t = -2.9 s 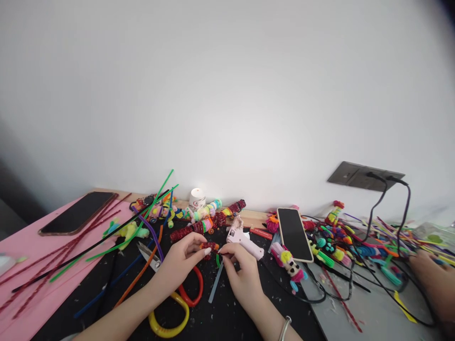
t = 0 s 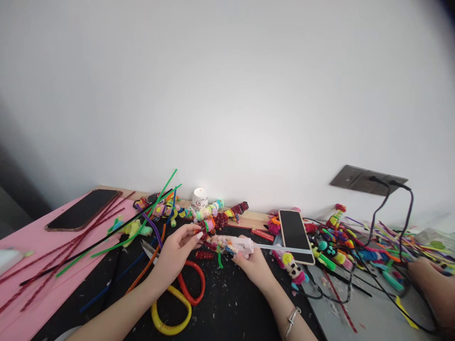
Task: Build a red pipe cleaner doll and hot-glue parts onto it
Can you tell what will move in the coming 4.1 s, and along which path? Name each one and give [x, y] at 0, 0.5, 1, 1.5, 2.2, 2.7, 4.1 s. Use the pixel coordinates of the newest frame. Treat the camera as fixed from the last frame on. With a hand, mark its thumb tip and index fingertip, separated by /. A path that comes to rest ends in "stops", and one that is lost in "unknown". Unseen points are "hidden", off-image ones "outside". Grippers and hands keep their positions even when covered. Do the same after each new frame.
pale pink hot glue gun: [235, 244] [236, 244] [237, 242] [240, 234] [243, 238] stops
small red pipe cleaner doll: [204, 239] [204, 239] [205, 239] [203, 237] [211, 248] [212, 250] [216, 259]
left hand: [202, 233]/[202, 230] [202, 233]/[202, 231] [202, 233]/[202, 231] [202, 231]/[199, 228] [210, 246]/[208, 243] [212, 250]/[210, 248] [217, 261]/[214, 257]
right hand: [231, 254]/[232, 249] [231, 252]/[232, 246] [233, 251]/[235, 248] [244, 244]/[242, 230] [224, 257]/[222, 260] [225, 259]/[219, 263] [230, 252]/[226, 257]

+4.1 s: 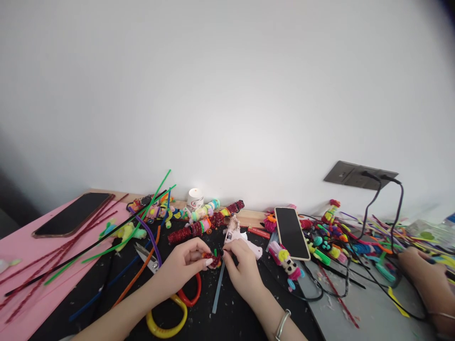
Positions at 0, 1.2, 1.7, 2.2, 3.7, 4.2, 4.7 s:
small red pipe cleaner doll: [211, 259] [209, 263] [210, 261] [210, 261] [206, 251] [201, 244] [198, 240]
left hand: [212, 261]/[209, 257] [214, 268]/[208, 263] [213, 267]/[209, 258] [213, 267]/[213, 259] [204, 252]/[206, 253] [200, 246]/[201, 248] [197, 243]/[197, 244]
right hand: [226, 251]/[222, 256] [223, 254]/[221, 260] [224, 252]/[218, 260] [225, 251]/[219, 261] [238, 248]/[231, 237] [247, 247]/[244, 231] [232, 247]/[232, 239]

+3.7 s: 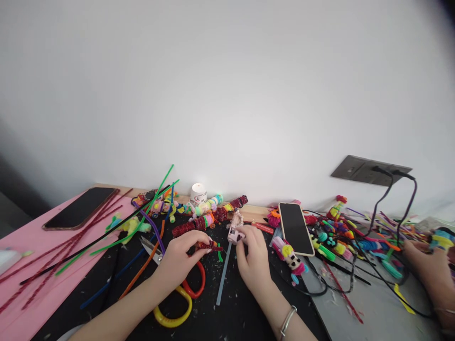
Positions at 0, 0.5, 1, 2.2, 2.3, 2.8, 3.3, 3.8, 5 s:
small red pipe cleaner doll: [209, 245] [204, 239] [201, 235] [203, 235] [202, 235] [202, 235] [202, 237] [206, 238] [214, 255]
left hand: [208, 247]/[209, 247] [203, 241]/[204, 243] [200, 237]/[200, 239] [200, 236]/[200, 237] [200, 237]/[199, 238] [199, 238]/[199, 239] [201, 239]/[201, 240] [205, 242]/[204, 241] [212, 256]/[217, 258]
right hand: [241, 243]/[234, 232] [250, 242]/[248, 226] [235, 242]/[235, 234] [232, 247]/[236, 241] [232, 247]/[236, 241] [232, 245]/[234, 239] [235, 239]/[235, 234] [241, 240]/[242, 221] [229, 247]/[230, 258]

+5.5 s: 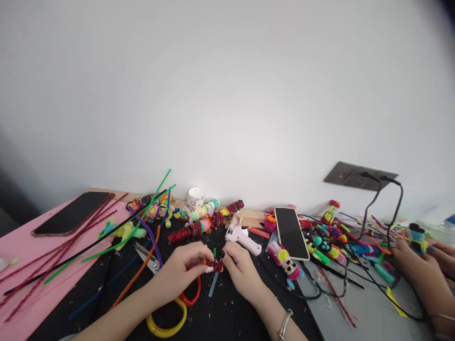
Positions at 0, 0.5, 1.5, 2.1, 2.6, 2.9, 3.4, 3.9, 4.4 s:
left hand: [209, 266]/[213, 266] [211, 255]/[212, 251] [213, 270]/[206, 280] [210, 269]/[208, 278] [211, 268]/[210, 277] [211, 264]/[206, 275] [209, 260]/[217, 258] [209, 266]/[210, 264] [208, 264]/[208, 267]
right hand: [223, 252]/[228, 266] [226, 249]/[228, 261] [224, 258]/[223, 263] [218, 258]/[221, 263] [221, 254]/[222, 262] [219, 254]/[221, 258] [217, 255]/[221, 259] [217, 258]/[219, 261] [217, 263]/[216, 259]

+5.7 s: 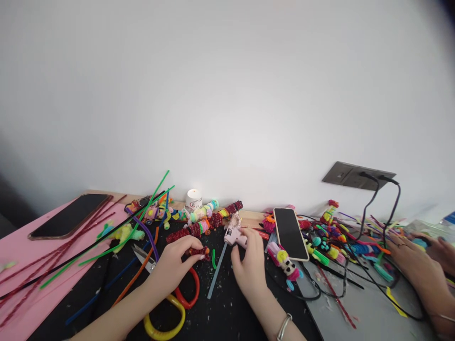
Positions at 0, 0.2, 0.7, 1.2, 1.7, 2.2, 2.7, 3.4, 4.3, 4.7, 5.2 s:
small red pipe cleaner doll: [199, 252] [199, 250] [198, 248] [195, 245] [192, 243] [193, 243] [193, 244] [194, 243] [202, 257] stops
left hand: [200, 252]/[200, 254] [200, 251]/[200, 253] [200, 249]/[201, 248] [198, 247]/[199, 242] [195, 245]/[194, 239] [196, 245]/[194, 241] [196, 246]/[195, 242] [197, 245]/[195, 241] [205, 258]/[203, 256] [206, 262]/[205, 267] [204, 256]/[207, 255]
right hand: [236, 248]/[236, 232] [241, 248]/[245, 228] [241, 241]/[241, 229] [237, 238]/[233, 234] [229, 250]/[230, 253] [227, 251]/[229, 254] [228, 249]/[230, 258] [232, 245]/[231, 247] [215, 264]/[217, 263] [215, 262]/[219, 263] [219, 259]/[217, 262]

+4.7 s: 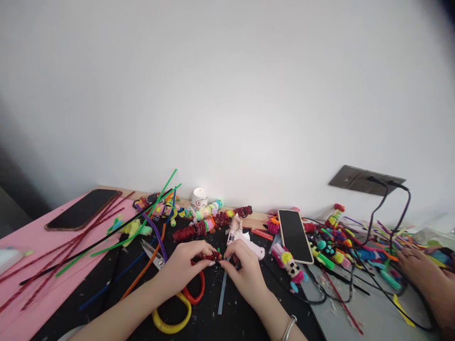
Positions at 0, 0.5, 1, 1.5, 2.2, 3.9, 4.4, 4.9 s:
small red pipe cleaner doll: [211, 257] [212, 253] [212, 257] [214, 259] [217, 263] [217, 264] [215, 263] [216, 261]
left hand: [212, 259]/[211, 265] [211, 254]/[213, 253] [210, 260]/[214, 251] [213, 262]/[213, 248] [215, 267]/[215, 250] [214, 264]/[218, 259] stops
right hand: [221, 260]/[225, 261] [224, 257]/[223, 260] [224, 256]/[227, 261] [225, 256]/[227, 253] [225, 257]/[228, 272] [226, 260]/[229, 270] [226, 254]/[229, 266] [225, 254]/[231, 265]

